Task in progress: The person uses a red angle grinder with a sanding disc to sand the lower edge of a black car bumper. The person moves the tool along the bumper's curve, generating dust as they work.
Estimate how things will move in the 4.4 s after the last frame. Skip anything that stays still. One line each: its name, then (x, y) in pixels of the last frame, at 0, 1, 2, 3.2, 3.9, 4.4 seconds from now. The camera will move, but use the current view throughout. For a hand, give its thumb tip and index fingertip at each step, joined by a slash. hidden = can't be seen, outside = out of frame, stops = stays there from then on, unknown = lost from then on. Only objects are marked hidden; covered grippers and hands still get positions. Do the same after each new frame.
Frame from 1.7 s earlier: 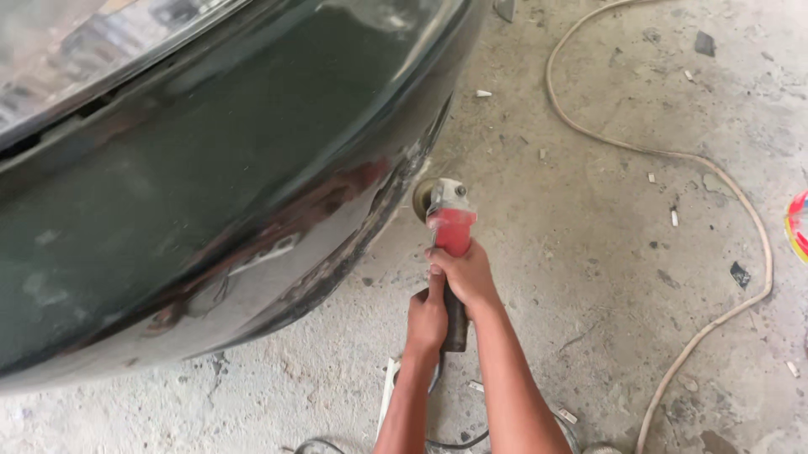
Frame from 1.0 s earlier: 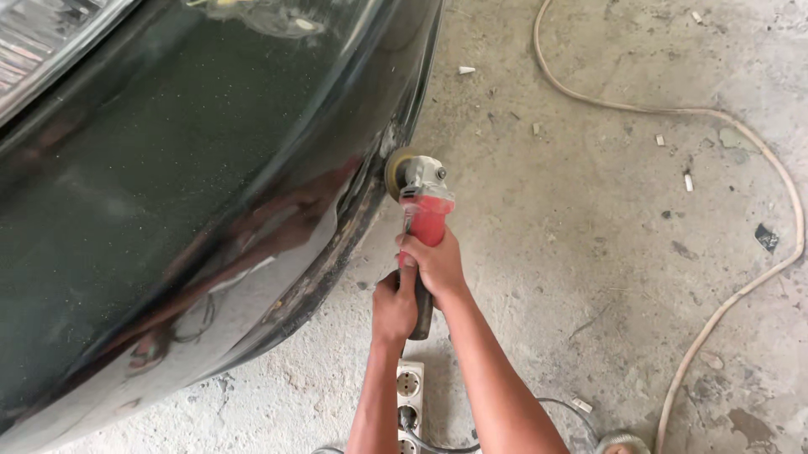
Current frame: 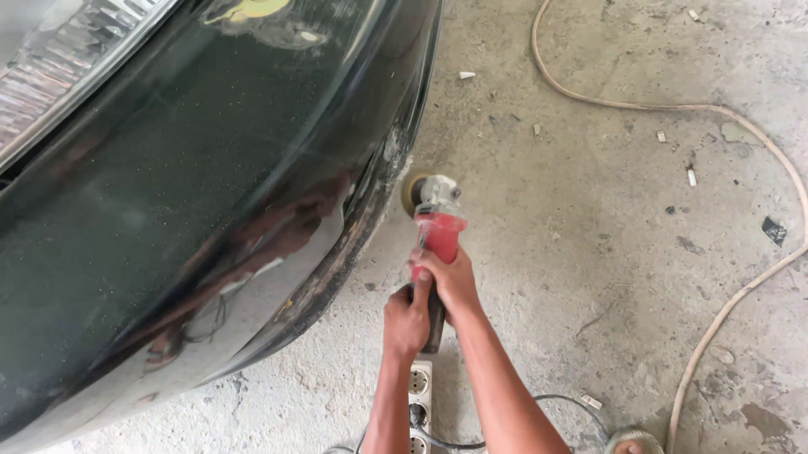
red angle grinder: (437, 246) (430, 256) (418, 260) (408, 303) (407, 288) (406, 305)
left hand: (434, 278)/(436, 316) (428, 288)/(427, 323) (410, 296)/(412, 334) (402, 340)/(408, 374) (399, 325)/(402, 356) (399, 344)/(406, 378)
right hand: (410, 256)/(423, 253) (398, 272)/(412, 272) (386, 280)/(400, 274) (386, 324)/(397, 327) (386, 306)/(393, 307) (385, 326)/(394, 328)

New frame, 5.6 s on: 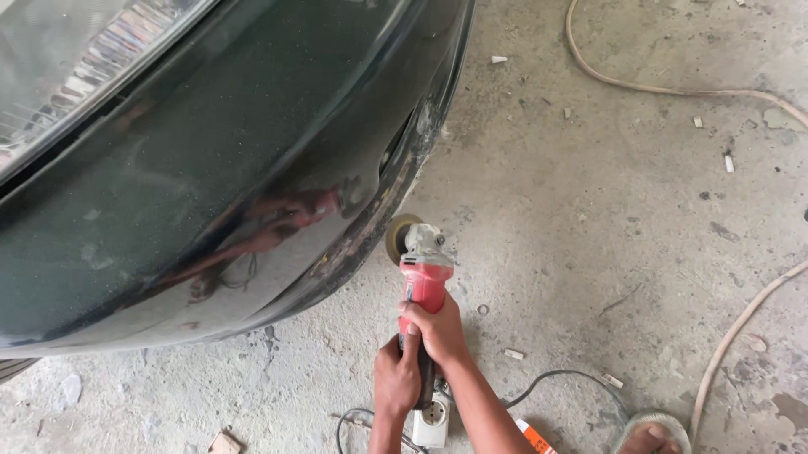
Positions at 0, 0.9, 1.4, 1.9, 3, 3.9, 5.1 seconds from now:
red angle grinder: (424, 293) (428, 269) (445, 233) (449, 219) (422, 289) (431, 265) (429, 272)
left hand: (415, 330)/(421, 365) (418, 306)/(424, 339) (434, 266)/(435, 305) (440, 252)/(444, 288) (415, 329)/(427, 358) (418, 304)/(432, 332) (422, 308)/(425, 340)
right hand: (403, 312)/(416, 312) (407, 286)/(419, 284) (423, 249)/(432, 250) (425, 237)/(437, 235) (403, 310)/(415, 307) (409, 283)/(422, 280) (406, 293)/(412, 292)

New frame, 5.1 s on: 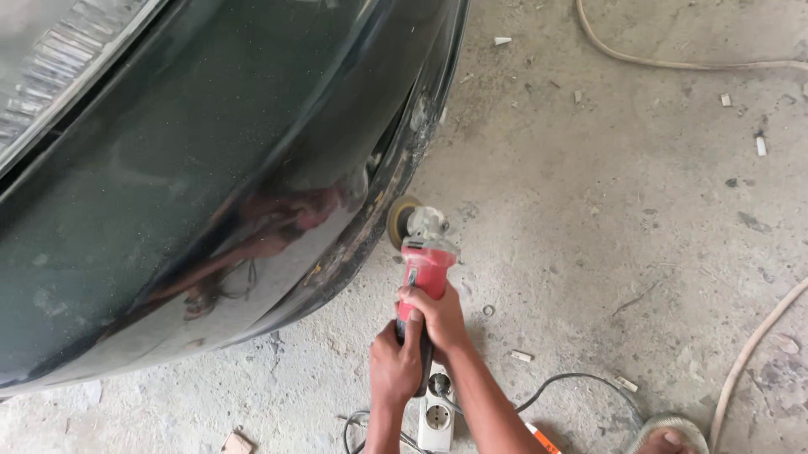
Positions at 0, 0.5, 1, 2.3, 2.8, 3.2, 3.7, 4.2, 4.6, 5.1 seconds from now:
red angle grinder: (425, 279) (436, 251) (461, 188) (422, 288) (415, 269) (420, 254) (430, 236) (438, 214) (445, 201) (452, 182)
left hand: (418, 317)/(423, 348) (428, 288)/(429, 321) (456, 222)/(446, 255) (404, 330)/(409, 366) (396, 308)/(405, 343) (402, 294)/(410, 330) (410, 277)/(424, 309) (422, 250)/(435, 290) (429, 237)/(445, 277) (431, 216)/(447, 255)
right hand: (401, 301)/(408, 300) (412, 271)/(419, 270) (437, 200)/(441, 205) (395, 310)/(405, 307) (388, 288)/(402, 284) (393, 274)/(404, 266) (403, 255)/(415, 256) (410, 234)/(426, 228) (416, 221)/(431, 216) (421, 203)/(435, 199)

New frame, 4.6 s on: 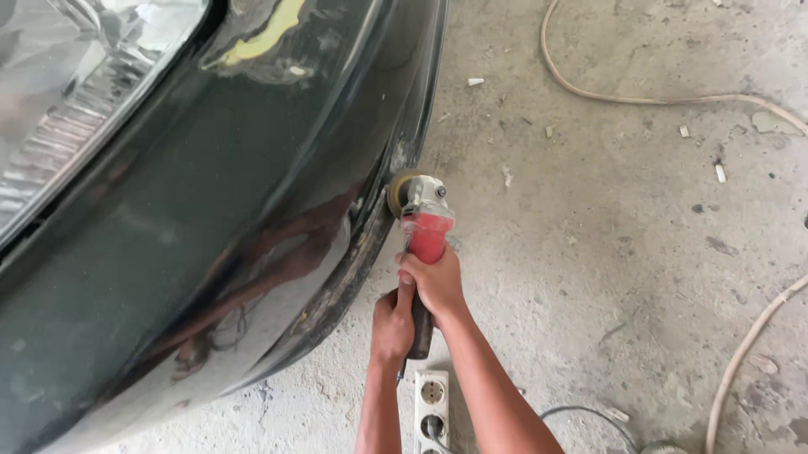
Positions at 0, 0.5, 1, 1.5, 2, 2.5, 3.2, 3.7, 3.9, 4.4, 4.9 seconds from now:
red angle grinder: (425, 245) (431, 227) (428, 243) (424, 248) (423, 248) (425, 251) (403, 290) (389, 315) (389, 324) (380, 335) (379, 329)
left hand: (411, 281)/(429, 320) (411, 261)/(430, 297) (414, 279)/(426, 314) (410, 286)/(421, 324) (408, 285)/(419, 322) (412, 287)/(422, 325) (382, 328)/(394, 361) (369, 353)/(374, 389) (369, 360)/(374, 397) (360, 373)/(366, 409) (357, 368)/(361, 405)
right hand: (398, 266)/(412, 260) (402, 248)/(415, 243) (399, 263)/(412, 260) (397, 270)/(411, 265) (394, 270)/(409, 264) (396, 273)/(410, 268) (372, 308)/(385, 305) (358, 334)/(373, 330) (358, 342)/(373, 335) (350, 354)/(365, 350) (347, 348)/(361, 344)

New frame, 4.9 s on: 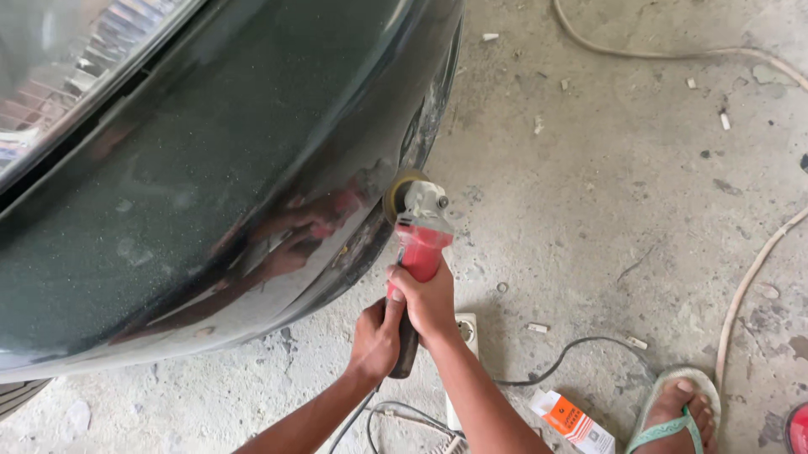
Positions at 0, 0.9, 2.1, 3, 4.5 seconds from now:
red angle grinder: (420, 259) (409, 285) (402, 306) (403, 304) (420, 261)
left hand: (401, 296)/(403, 335) (390, 321)/(395, 358) (384, 342)/(389, 374) (384, 341)/(388, 375) (400, 296)/(418, 337)
right hand: (392, 275)/(405, 273) (384, 302)/(396, 299) (375, 321)/(384, 310) (376, 320)/(389, 317) (396, 274)/(413, 273)

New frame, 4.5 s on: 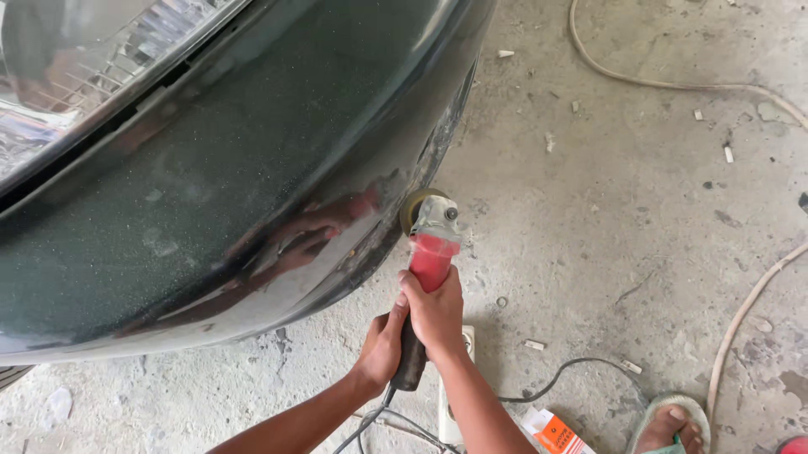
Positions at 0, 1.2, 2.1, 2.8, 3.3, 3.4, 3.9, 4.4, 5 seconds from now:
red angle grinder: (429, 269) (455, 218) (397, 326) (388, 339) (416, 299) (425, 282) (462, 209) (453, 238) (408, 323)
left hand: (407, 302)/(422, 345) (450, 239)/(456, 282) (375, 367)/(388, 403) (366, 383)/(398, 369) (398, 342)/(428, 336) (408, 325)/(438, 320) (447, 243)/(479, 255) (442, 274)/(472, 297) (394, 367)/(424, 377)
right hand: (406, 280)/(422, 281) (423, 229)/(449, 230) (371, 341)/(390, 337) (361, 357)/(387, 346) (389, 318)/(419, 306) (401, 301)/(426, 294) (441, 224)/(460, 221) (431, 254)/(451, 249) (381, 343)/(407, 335)

